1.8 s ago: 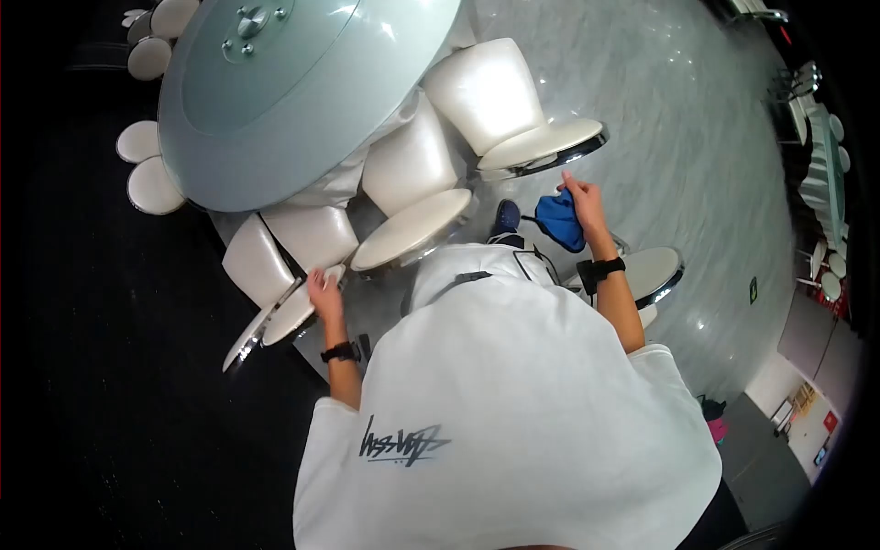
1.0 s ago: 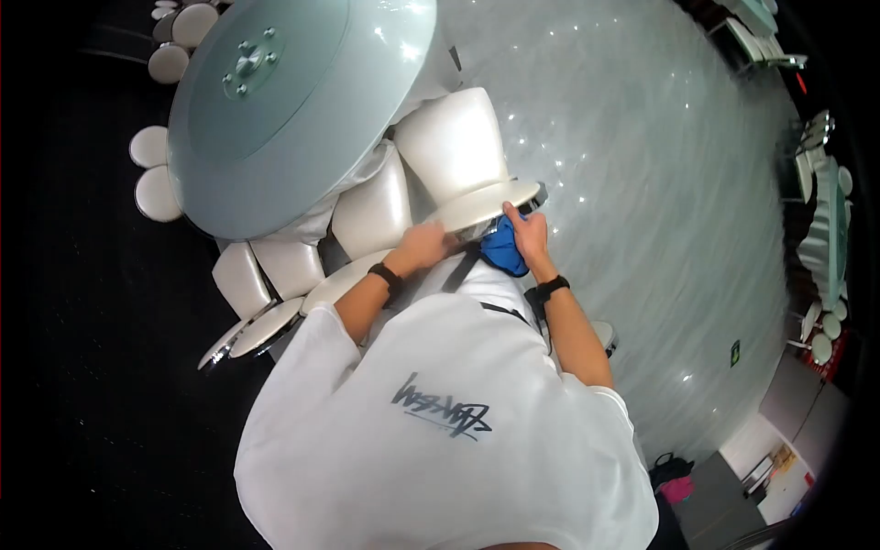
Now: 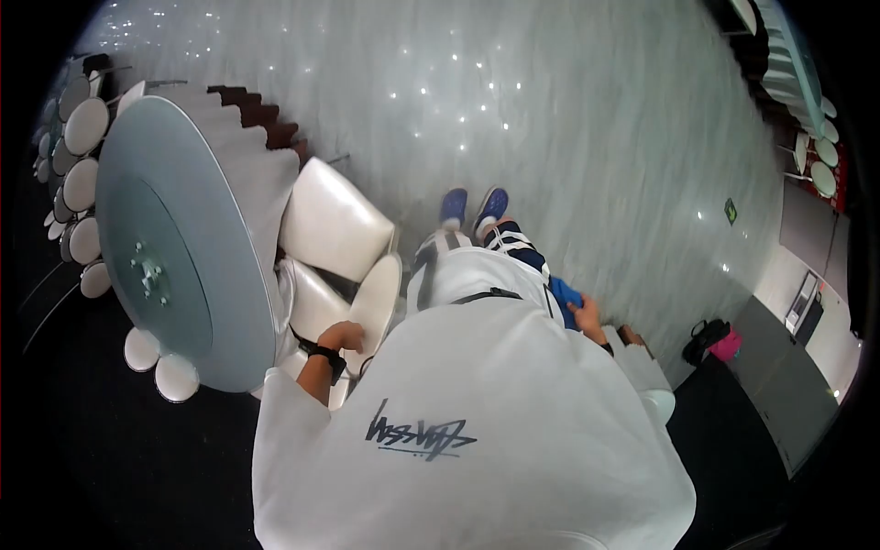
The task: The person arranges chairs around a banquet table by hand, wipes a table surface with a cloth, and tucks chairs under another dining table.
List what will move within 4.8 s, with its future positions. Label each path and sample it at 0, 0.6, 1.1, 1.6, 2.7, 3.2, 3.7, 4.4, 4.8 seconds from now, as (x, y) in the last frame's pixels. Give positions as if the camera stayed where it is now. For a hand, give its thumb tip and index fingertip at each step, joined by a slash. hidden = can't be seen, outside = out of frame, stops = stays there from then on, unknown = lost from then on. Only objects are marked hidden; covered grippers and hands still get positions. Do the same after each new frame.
blue cloth: (565, 298) (606, 62) outside hidden hidden outside (97, 50) (89, 76) (76, 125)
white round-backed chair: (346, 245) (327, 241) (327, 241) (327, 241) (327, 241) (327, 241) (327, 241) hidden hidden
left hand: (361, 356)/(359, 341) (429, 188)/(423, 183) (397, 133)/(399, 144) outside (149, 28)/(152, 29) (144, 34)/(144, 34) (106, 83)/(107, 83) unknown
right hand: (566, 302)/(570, 297) (606, 69)/(607, 67) outside outside outside outside (96, 43)/(99, 39) (87, 74)/(90, 70) (73, 125)/(74, 124)

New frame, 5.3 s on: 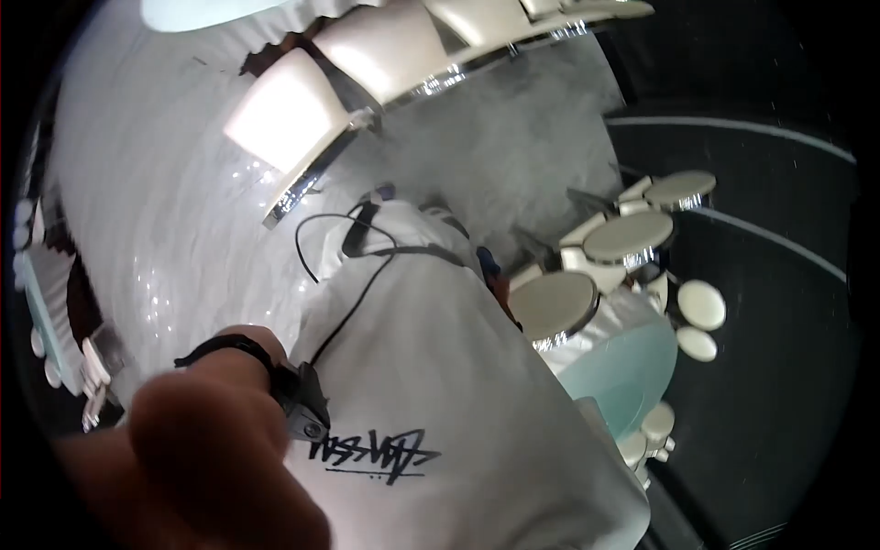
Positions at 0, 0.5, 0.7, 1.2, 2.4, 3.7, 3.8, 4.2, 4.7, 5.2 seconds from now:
blue cloth: (487, 264) (525, 187) (528, 181) (495, 168) (336, 159) (352, 150) (348, 150) (376, 137) (539, 80) (549, 49)
right hand: (486, 268)/(492, 270) (534, 188)/(538, 187) (529, 179)/(534, 175) (503, 174)/(507, 167) (336, 156)/(311, 130) (313, 181)/(304, 160) (311, 181)/(300, 160) (390, 109)/(373, 79) (516, 51)/(503, 28) (513, 53)/(511, 47)

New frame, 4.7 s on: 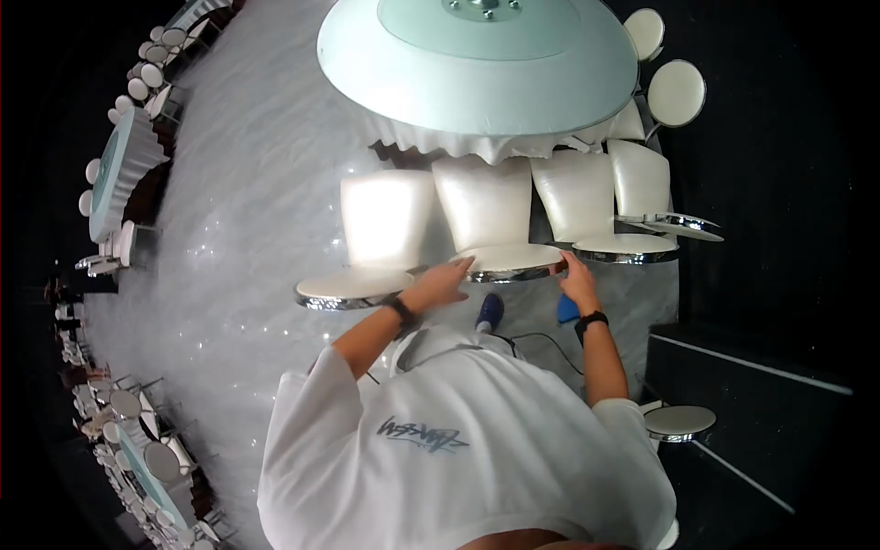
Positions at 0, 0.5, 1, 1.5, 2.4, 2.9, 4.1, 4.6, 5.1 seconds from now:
blue cloth: (567, 308) (593, 280) (528, 323) (586, 325) (669, 325) (710, 261) (747, 268) (719, 302) (713, 296)
white round-backed chair: (492, 220) (491, 222) (485, 238) stops
white round-backed chair: (646, 192) (646, 192) (646, 192) (646, 192) (646, 192) (646, 192) (670, 218) (674, 240) (681, 238)
left hand: (465, 298)/(473, 257) (498, 287)/(505, 271) (463, 307)/(480, 288) (467, 305)/(485, 286) (523, 319)/(514, 298) (663, 265)/(662, 236) (678, 254)/(679, 251) (671, 284)/(676, 270) (678, 277)/(677, 268)
right hand: (561, 276)/(561, 250) (560, 274)/(562, 267) (539, 306)/(543, 298) (538, 306)/(544, 294) (669, 309)/(671, 297) (718, 255)/(726, 232) (734, 263)/(731, 261) (726, 290)/(724, 285) (726, 285)/(733, 273)

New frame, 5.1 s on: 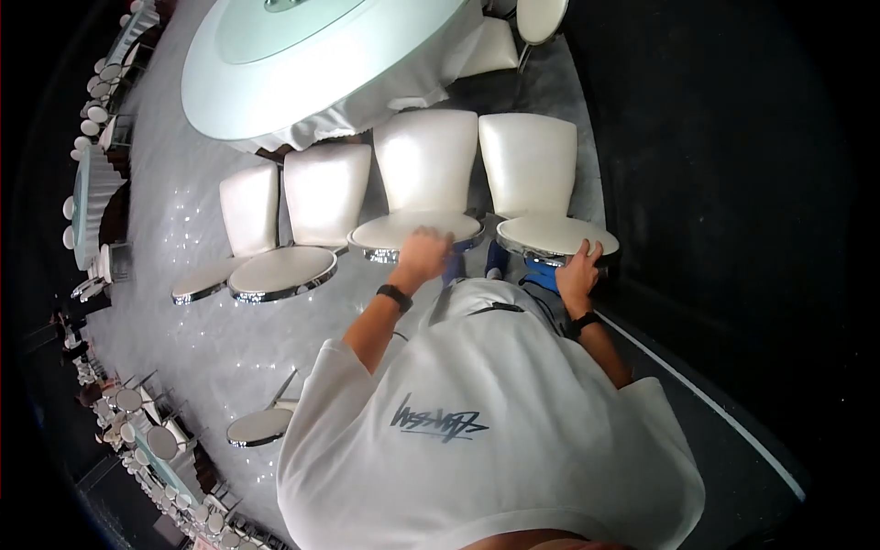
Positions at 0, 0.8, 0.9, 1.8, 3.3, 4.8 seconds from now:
blue cloth: (542, 275) (566, 254) (574, 259) (579, 261) (447, 258) (380, 286)
white round-backed chair: (536, 187) (539, 168) stops
left hand: (445, 254)/(445, 243) (469, 257)/(474, 235) (464, 257)/(473, 234) (467, 254)/(471, 240) (272, 306)/(274, 287) (273, 284)/(278, 263)
right hand: (571, 259)/(586, 241) (588, 231)/(590, 215) (592, 228)/(592, 214) (598, 238)/(597, 224) (412, 264)/(410, 261) (399, 265)/(404, 245)

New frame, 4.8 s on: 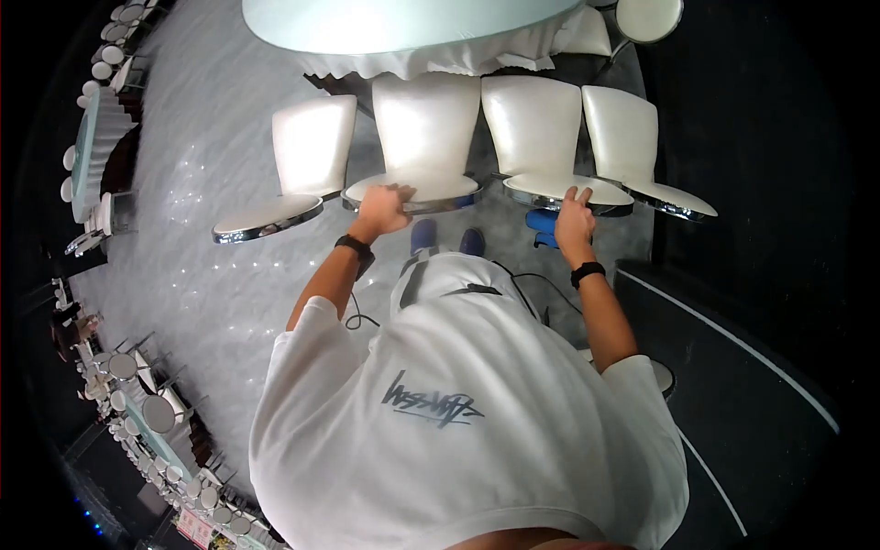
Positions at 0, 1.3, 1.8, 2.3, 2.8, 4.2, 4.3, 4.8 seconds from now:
blue cloth: (543, 228) (538, 228) (410, 245) (298, 242) (285, 246) (303, 228) (325, 244) (262, 257)
white round-backed chair: (424, 146) (421, 152) (393, 146) stops
white round-backed chair: (542, 146) (531, 148) (462, 128) stops
left hand: (404, 214)/(413, 189) (415, 213)/(420, 193) (302, 197)/(305, 179) (241, 223)/(231, 217) (223, 217)/(225, 211) (228, 189)/(232, 186) (226, 190)/(231, 187) (227, 217)/(218, 196)
right hand: (570, 209)/(579, 189) (569, 205)/(576, 191) (431, 225)/(439, 227) (270, 213)/(288, 229) (279, 206)/(282, 218) (305, 215)/(312, 231) (325, 241)/(333, 249) (373, 278)/(377, 281)

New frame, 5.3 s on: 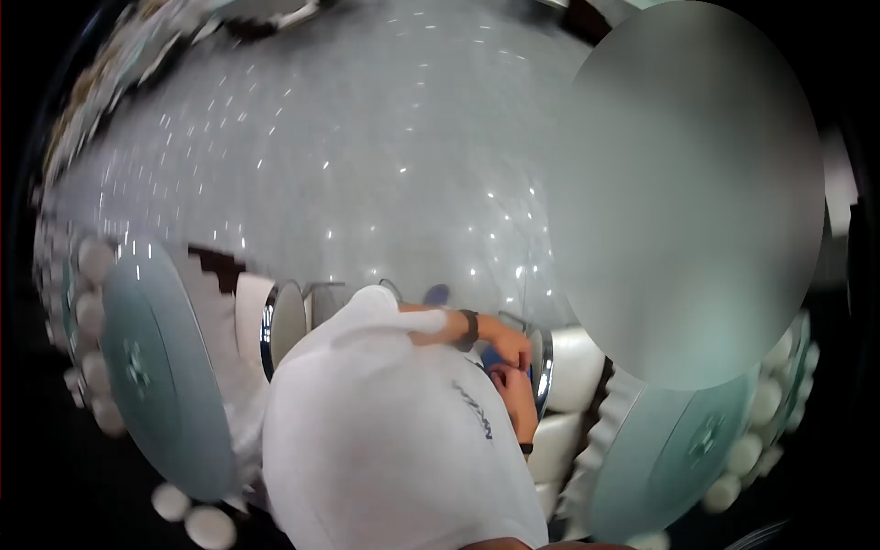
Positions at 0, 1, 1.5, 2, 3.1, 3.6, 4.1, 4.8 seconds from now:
blue cloth: (495, 360) (391, 95) (316, 95) (259, 80) (127, 185) (112, 197) (123, 157) (98, 163)
left hand: (509, 369)/(524, 372) (395, 116)/(395, 105) (297, 95)/(291, 104) (239, 82)/(233, 85) (125, 187)/(124, 192) (112, 209)/(111, 210) (102, 201)/(103, 201) (82, 215)/(83, 216)
right hand: (495, 376)/(495, 370) (395, 97)/(384, 94) (326, 86)/(312, 92) (267, 68)/(269, 77) (130, 180)/(127, 181) (117, 172)/(116, 170) (119, 156)/(121, 153) (97, 169)/(95, 170)

